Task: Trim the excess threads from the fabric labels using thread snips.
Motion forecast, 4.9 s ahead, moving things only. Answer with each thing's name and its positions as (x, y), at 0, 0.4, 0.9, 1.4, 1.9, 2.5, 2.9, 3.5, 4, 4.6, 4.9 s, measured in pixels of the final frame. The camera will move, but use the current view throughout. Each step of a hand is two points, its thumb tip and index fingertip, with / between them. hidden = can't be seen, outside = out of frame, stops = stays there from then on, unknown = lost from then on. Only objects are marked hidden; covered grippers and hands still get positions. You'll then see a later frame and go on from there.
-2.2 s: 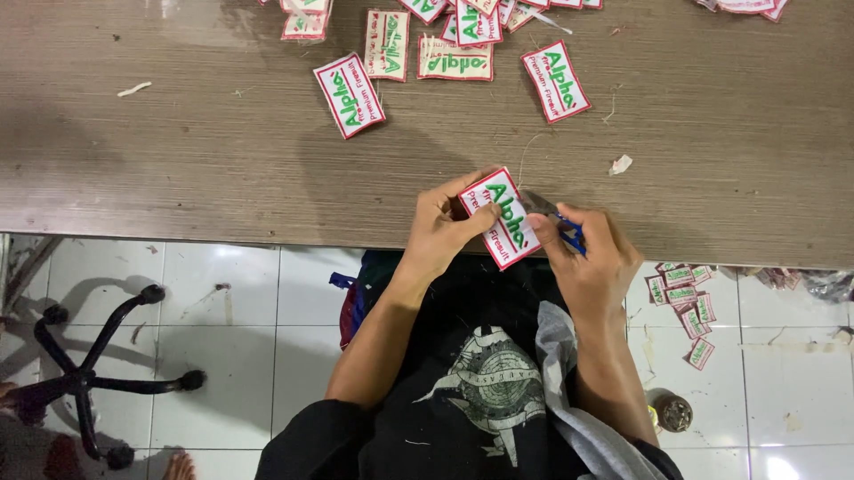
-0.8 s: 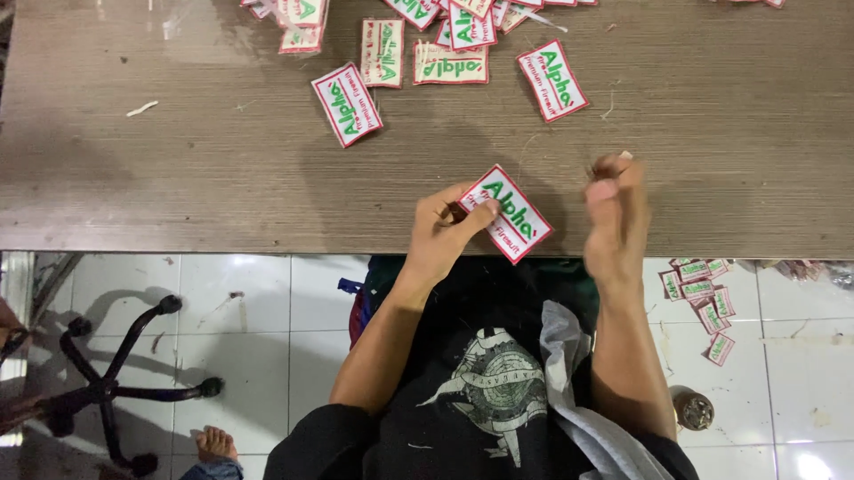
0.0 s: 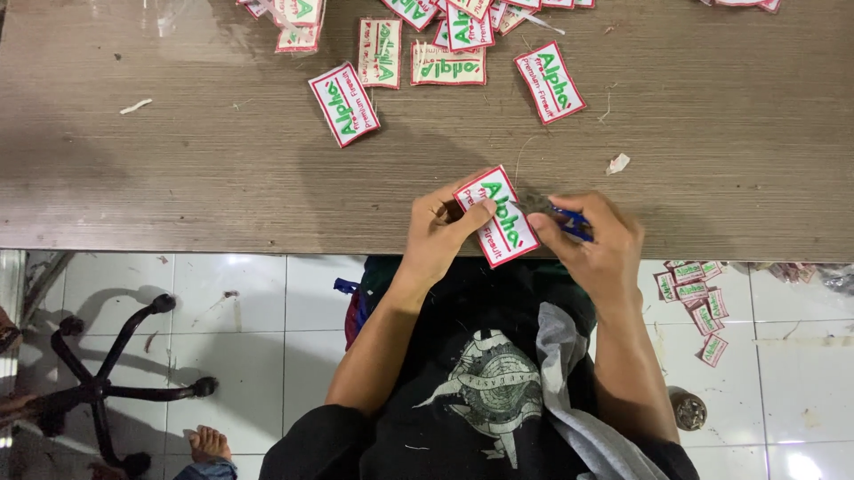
red-bordered Alpha fabric label: (496, 216) (492, 215) (492, 216) (495, 218) (498, 222) (499, 225) (496, 230) (502, 225) (518, 209) (558, 189) (571, 171)
blue-handled thread snips: (560, 217) (547, 220) (549, 217) (557, 214) (567, 209) (551, 216) (530, 216) (556, 221) (576, 207) (627, 200) (633, 205)
left hand: (496, 204)/(493, 174) (493, 201)/(484, 164) (492, 202)/(478, 161) (493, 204)/(479, 161) (497, 208)/(486, 163) (502, 207)/(499, 194) (497, 210)/(496, 205) (439, 174)/(436, 143) (443, 164)/(450, 145) (498, 234)/(507, 230) (526, 247)/(509, 191)
right hand: (529, 212)/(553, 199) (519, 213)/(541, 205) (522, 213)/(545, 204) (528, 212)/(552, 203) (540, 197)/(555, 196) (526, 211)/(549, 200) (506, 213)/(529, 211) (528, 207)/(533, 214) (546, 205)/(555, 220) (590, 190)/(597, 199) (604, 186)/(603, 202)

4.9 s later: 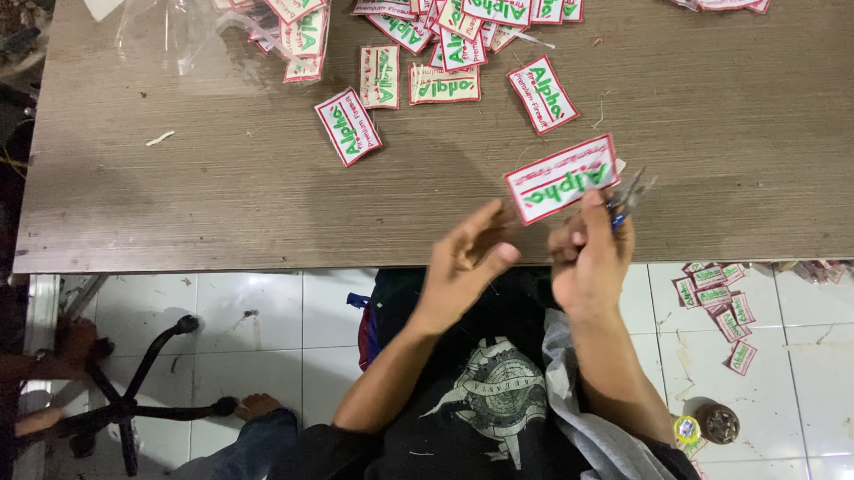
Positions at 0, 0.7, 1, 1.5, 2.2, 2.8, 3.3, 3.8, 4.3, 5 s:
red-bordered Alpha fabric label: (562, 179) (503, 242) (507, 260) (507, 257) (513, 247) (508, 261) (514, 266) (522, 265) (506, 243) (506, 241)
blue-handled thread snips: (623, 208) (540, 238) (544, 235) (548, 238) (573, 240) (540, 258) (563, 245) (571, 248) (535, 255) (534, 251)
left hand: (520, 253)/(503, 200) (485, 237)/(492, 210) (488, 240)/(496, 210) (485, 243)/(496, 215) (488, 233)/(492, 221) (495, 234)/(498, 227) (496, 241)/(497, 232) (423, 210)/(368, 167) (497, 232)/(500, 224) (497, 234)/(497, 220)
right hand: (594, 191)/(594, 206) (521, 232)/(548, 222) (521, 230)/(546, 221) (526, 233)/(554, 226) (536, 235)/(577, 210) (516, 256)/(542, 248) (535, 241)/(561, 230) (540, 243)/(544, 257) (516, 253)/(542, 248) (514, 250)/(540, 248)

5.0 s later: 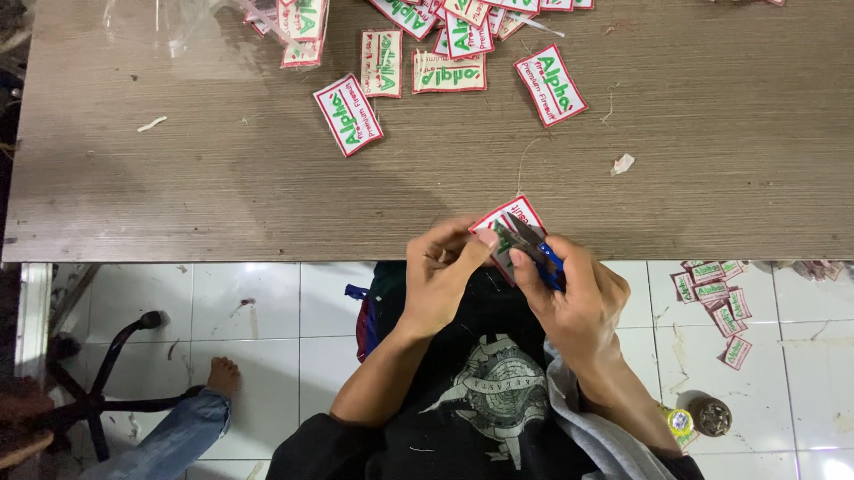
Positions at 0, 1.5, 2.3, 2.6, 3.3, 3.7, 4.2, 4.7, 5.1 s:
red-bordered Alpha fabric label: (511, 240) (513, 238) (515, 237) (515, 245) (514, 245) (513, 244) (513, 244) (536, 227) (540, 220)
blue-handled thread snips: (539, 251) (543, 253) (547, 246) (563, 239) (547, 251) (542, 252) (545, 250) (594, 241) (582, 241)
left hand: (502, 233)/(502, 219) (492, 228)/(497, 217) (503, 240)/(488, 203) (501, 241)/(486, 203) (494, 241)/(475, 197) (496, 244)/(475, 197) (492, 243)/(469, 198) (532, 265)/(530, 242) (518, 243)/(510, 220)
right hand: (518, 249)/(546, 248) (519, 247)/(538, 248) (527, 244)/(549, 239) (545, 240)/(561, 237) (529, 250)/(548, 252) (523, 254)/(541, 256) (527, 250)/(547, 256) (562, 232)/(556, 251) (573, 244)/(580, 226)

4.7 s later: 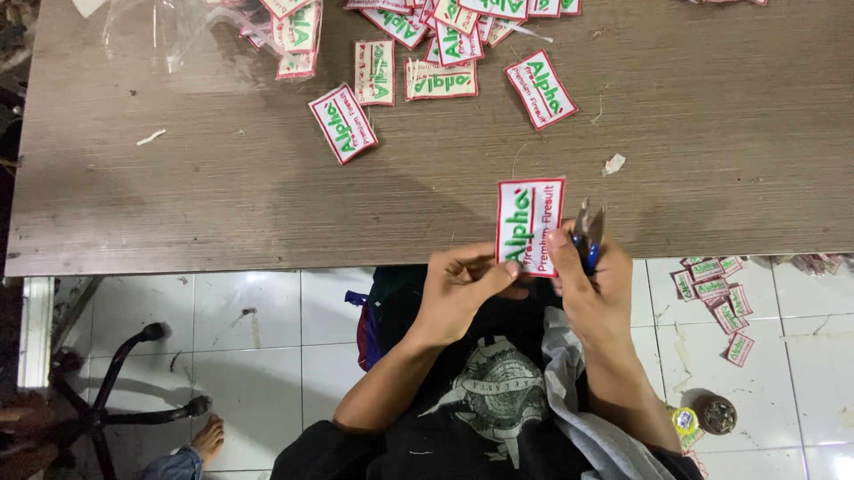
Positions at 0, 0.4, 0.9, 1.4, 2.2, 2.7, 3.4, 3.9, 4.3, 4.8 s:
red-bordered Alpha fabric label: (530, 228) (533, 221) (526, 222) (521, 222) (527, 219) (523, 224) (536, 231) (536, 259) (524, 267) (528, 286)
blue-handled thread snips: (587, 240) (576, 241) (554, 256) (544, 254) (556, 252) (549, 259) (535, 273) (593, 248) (581, 261) (572, 243)
left hand: (527, 265)/(524, 242) (512, 243)/(504, 222) (499, 244)/(486, 211) (498, 244)/(488, 213) (499, 235)/(483, 198) (491, 246)/(471, 204) (499, 254)/(472, 199) (494, 250)/(496, 250) (431, 209)/(493, 239) (497, 253)/(504, 258)
right hand: (556, 232)/(551, 251) (566, 243)/(573, 226) (530, 249)/(559, 245) (523, 251)/(550, 252) (531, 249)/(555, 237) (525, 257)/(553, 249) (526, 246)/(515, 240) (545, 246)/(562, 253) (528, 246)/(536, 255) (548, 247)/(554, 233)

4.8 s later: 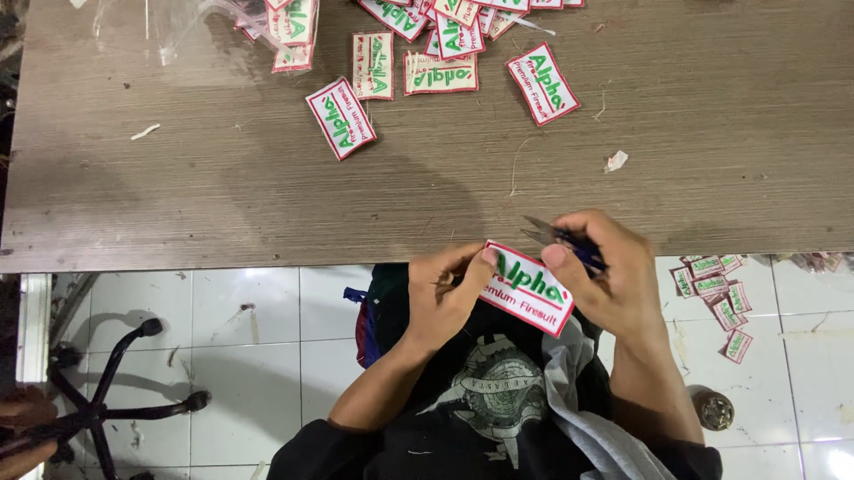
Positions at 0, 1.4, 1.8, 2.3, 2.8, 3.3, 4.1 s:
red-bordered Alpha fabric label: (527, 288) (538, 314) (540, 310) (520, 281) (526, 240) stops
blue-handled thread snips: (572, 244) (534, 263) (559, 259) (589, 256) (605, 237) (543, 266) (558, 256)
left hand: (496, 254)/(503, 259) (502, 265)/(510, 271) (506, 269)/(510, 271) (481, 254)/(486, 267) (500, 256)/(505, 247) (496, 250)/(496, 236) (495, 258)/(496, 241)
right hand: (548, 248)/(554, 233) (531, 269)/(533, 285) (552, 245)/(549, 273) (549, 259)/(554, 268) (564, 226)/(572, 237) (518, 261)/(549, 254) (533, 257)/(557, 243)

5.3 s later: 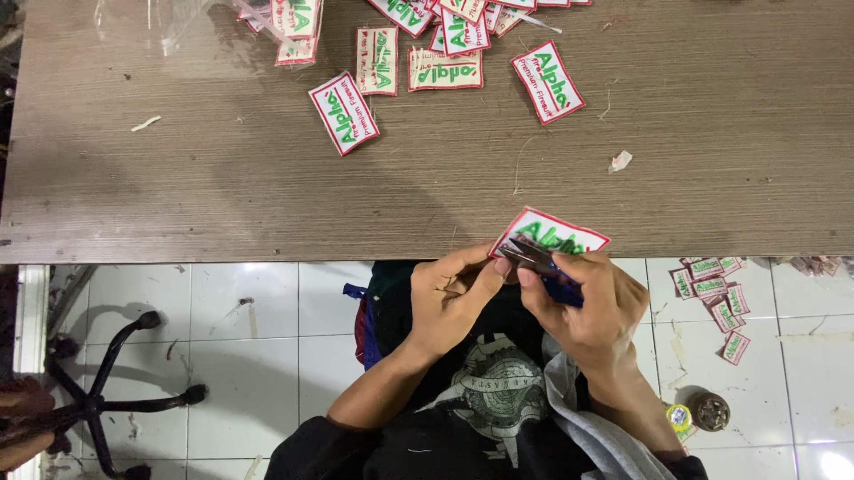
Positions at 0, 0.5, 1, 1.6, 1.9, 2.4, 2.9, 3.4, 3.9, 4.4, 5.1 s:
red-bordered Alpha fabric label: (548, 243) (541, 245) (539, 239) (535, 247) (537, 249) (540, 249) (533, 255) (528, 234) (544, 231) (526, 222) (534, 226)
blue-handled thread snips: (546, 268) (572, 288) (555, 263) (548, 263) (557, 267) (526, 304) (491, 407) (544, 272) (590, 305) (576, 289) (572, 340)
left hand: (508, 262)/(504, 241) (509, 258)/(505, 240) (505, 258)/(500, 239) (506, 262)/(501, 246) (506, 265)/(502, 250) (508, 270)/(504, 261) (489, 256)/(490, 252) (518, 267)/(526, 252) (494, 238)/(503, 235) (515, 252)/(524, 243) (486, 240)/(493, 233)
right hand: (527, 272)/(558, 259) (533, 299)/(549, 260) (531, 266)/(563, 264) (529, 269)/(558, 269) (530, 270)/(556, 270) (517, 270)/(508, 253) (494, 354)/(489, 362) (511, 256)/(535, 241) (588, 278)/(557, 296) (513, 259)/(527, 248) (529, 326)/(525, 320)

